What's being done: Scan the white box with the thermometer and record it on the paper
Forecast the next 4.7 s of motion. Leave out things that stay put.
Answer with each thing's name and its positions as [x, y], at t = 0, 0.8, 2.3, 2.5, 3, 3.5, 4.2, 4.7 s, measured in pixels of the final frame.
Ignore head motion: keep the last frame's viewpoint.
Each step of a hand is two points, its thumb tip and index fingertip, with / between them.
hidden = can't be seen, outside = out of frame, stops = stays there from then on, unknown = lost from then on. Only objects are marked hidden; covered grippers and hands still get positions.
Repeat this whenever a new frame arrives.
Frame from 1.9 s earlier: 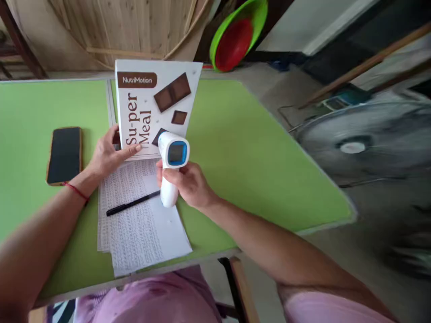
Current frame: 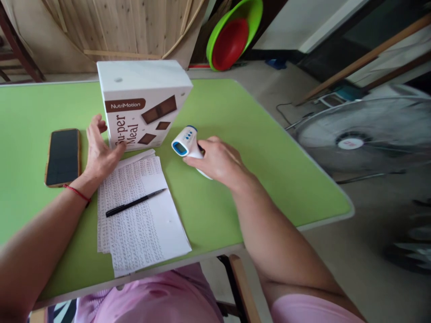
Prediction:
black pen: [135, 202] [133, 205] [189, 185] [189, 186] [198, 174] [196, 177] [193, 179] [192, 173]
handwritten paper sheets: [141, 214] [141, 214] [141, 214] [141, 214] [153, 205] [152, 203] [148, 204] [146, 205]
left hand: [125, 143]/[108, 119] [178, 266]/[183, 255] [113, 193]/[106, 186] [96, 217]/[93, 184] [111, 208]/[104, 187] [144, 229]/[130, 178] [168, 244]/[156, 209] [171, 261]/[162, 200]
right hand: [185, 159]/[194, 156] [152, 200]/[151, 201] [167, 169]/[168, 170] [168, 170]/[170, 173] [175, 163]/[175, 167] [174, 169]/[176, 166] [169, 166]/[167, 163] [160, 168]/[159, 172]

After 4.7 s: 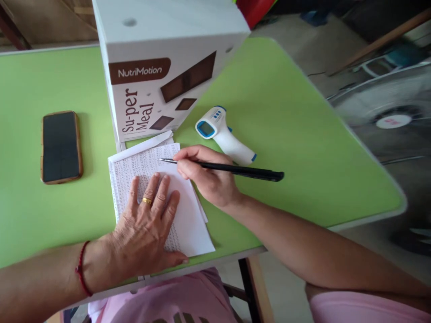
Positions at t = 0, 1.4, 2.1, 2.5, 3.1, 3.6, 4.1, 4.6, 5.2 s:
black pen: [226, 168] [211, 171] [212, 169] [213, 169] [215, 168] [217, 167] [217, 166] [216, 166] [220, 164]
left hand: [188, 262]/[177, 194] [187, 254]/[174, 192] stops
right hand: [178, 160]/[175, 163] [169, 167]/[175, 173] [172, 165]/[178, 172] [172, 166]/[179, 174] [174, 165]/[180, 171] [175, 165]/[182, 172] [176, 165]/[183, 171] [176, 164]/[182, 171] [178, 161]/[184, 168]

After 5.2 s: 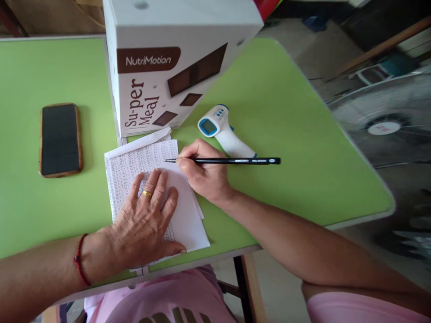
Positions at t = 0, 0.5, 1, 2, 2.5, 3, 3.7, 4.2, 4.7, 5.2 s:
white Super Meal box: [174, 65] [174, 65] [174, 65] [161, 70] [157, 72] [159, 69] [162, 63] stops
white and blue infrared thermometer: [225, 133] [225, 133] [225, 133] [225, 133] [218, 125] [219, 138] [190, 140] [189, 143] [191, 143] [197, 146]
black pen: [224, 161] [214, 165] [183, 170] [143, 195] stops
handwritten paper sheets: [156, 197] [156, 197] [148, 196] [150, 206] stops
left hand: [184, 249]/[173, 191] [182, 247]/[198, 224] [205, 286]/[202, 232] unknown
right hand: [180, 158]/[185, 165] [188, 148]/[183, 139] [197, 145]/[185, 145] [164, 183]/[160, 172] [202, 142]/[215, 133] [207, 145]/[187, 137] [175, 149]/[175, 156] [175, 152]/[171, 157] [175, 152]/[173, 158] [177, 155]/[178, 154]

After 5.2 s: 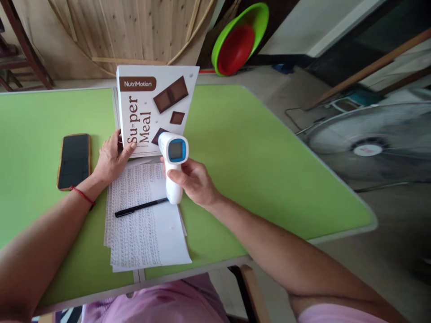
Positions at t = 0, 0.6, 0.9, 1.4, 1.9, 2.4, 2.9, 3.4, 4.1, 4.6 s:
white and blue infrared thermometer: [174, 164] [206, 150] [202, 149] [200, 154] [202, 158] stops
black pen: [143, 206] [143, 206] [143, 206] [143, 206] [143, 206] [174, 166] [219, 169] [213, 167] [203, 176] [201, 177]
left hand: [136, 142]/[132, 138] [137, 144]/[132, 134] [134, 145]/[122, 123] [130, 149]/[125, 126] [143, 170]/[121, 129] [142, 166]/[121, 128] [143, 166]/[121, 129] [176, 206]/[166, 197] [173, 243]/[164, 206] [174, 240]/[165, 207]
right hand: [166, 172]/[170, 172] [190, 156]/[199, 158] [189, 158]/[198, 157] [194, 164]/[204, 162] [168, 194]/[166, 189] [178, 179]/[181, 181] [176, 174]/[177, 172] [174, 174]/[178, 173] [170, 175]/[175, 181] [168, 176]/[175, 181]

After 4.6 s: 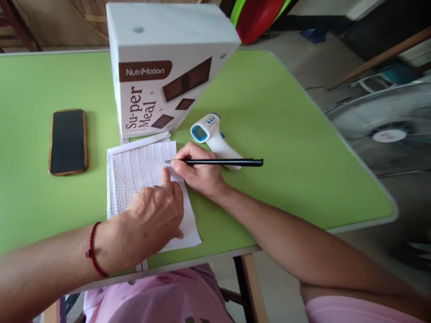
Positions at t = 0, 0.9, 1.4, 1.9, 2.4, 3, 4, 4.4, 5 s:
black pen: [215, 161] [217, 161] [223, 159] [223, 158] [229, 157] [224, 158] [222, 158] [230, 154] [233, 158]
right hand: [173, 160]/[181, 166] [176, 160]/[183, 166] [178, 158]/[185, 164] [178, 159]/[185, 164] [183, 156]/[189, 162] [181, 157]/[187, 164] [179, 157]/[186, 163] [182, 153]/[189, 159] [183, 146]/[185, 149]

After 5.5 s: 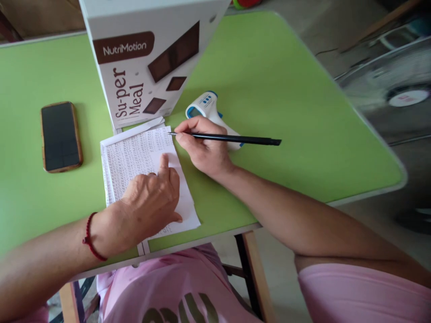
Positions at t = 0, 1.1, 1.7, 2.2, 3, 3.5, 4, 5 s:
white Super Meal box: [146, 58] [146, 58] [146, 58] [146, 58] [146, 58] [146, 58] [146, 58] [144, 48]
white and blue infrared thermometer: [210, 113] [210, 113] [210, 113] [210, 113] [210, 113] [210, 113] [210, 113] [225, 94]
black pen: [226, 137] [226, 137] [226, 137] [245, 137] [196, 152] [191, 159] stops
left hand: [175, 215]/[166, 180] [176, 215]/[165, 179] [175, 216]/[164, 180] [177, 213]/[165, 180] [176, 214]/[165, 181] [177, 213]/[166, 181] [177, 213]/[166, 181] [130, 120]/[106, 82]
right hand: [175, 133]/[178, 136] [176, 133]/[177, 137] [176, 133]/[177, 136] [210, 111]/[206, 106] [193, 136]/[176, 136] [191, 137]/[173, 138] [190, 137]/[173, 137] [203, 122]/[196, 109]

